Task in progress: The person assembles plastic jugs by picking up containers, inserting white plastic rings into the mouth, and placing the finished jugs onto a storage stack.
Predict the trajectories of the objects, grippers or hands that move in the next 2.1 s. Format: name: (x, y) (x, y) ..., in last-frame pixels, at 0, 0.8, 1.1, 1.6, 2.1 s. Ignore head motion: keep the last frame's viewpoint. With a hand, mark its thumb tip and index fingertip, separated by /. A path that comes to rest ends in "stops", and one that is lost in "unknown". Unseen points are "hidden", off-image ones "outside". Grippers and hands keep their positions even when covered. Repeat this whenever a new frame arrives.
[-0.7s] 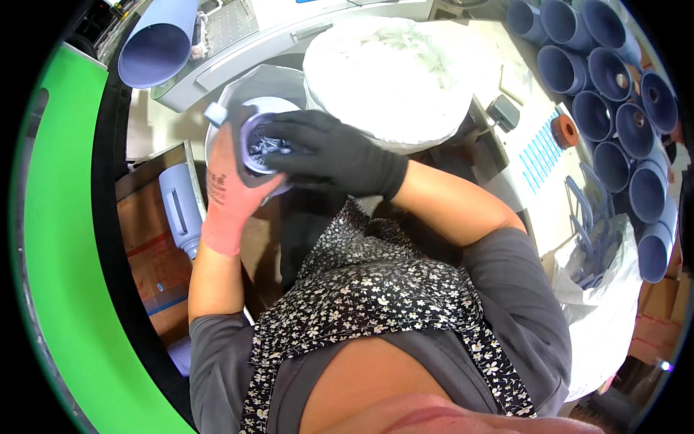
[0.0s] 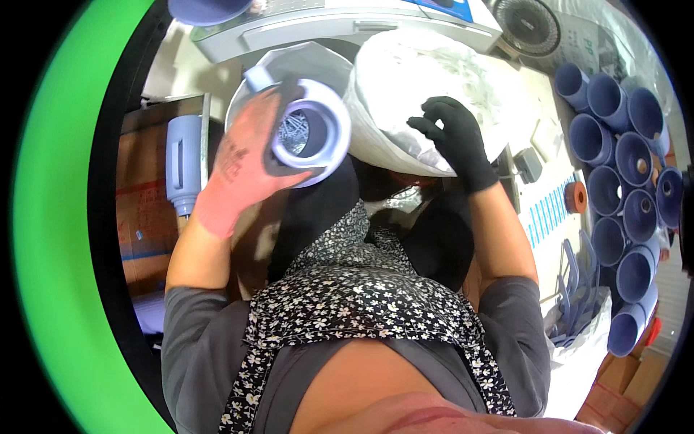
light blue plastic jug shell with handle: (298, 128) (307, 124) (328, 132) (317, 157) (283, 163)
left hand: (307, 167)/(290, 88) (342, 193)/(350, 120) (350, 213)/(373, 171) (265, 63)/(256, 50) (240, 80)/(248, 81)
right hand: (416, 123)/(424, 120) (359, 192)/(351, 179) (375, 213)/(370, 207) (376, 249)/(364, 242) (527, 229)/(530, 230)

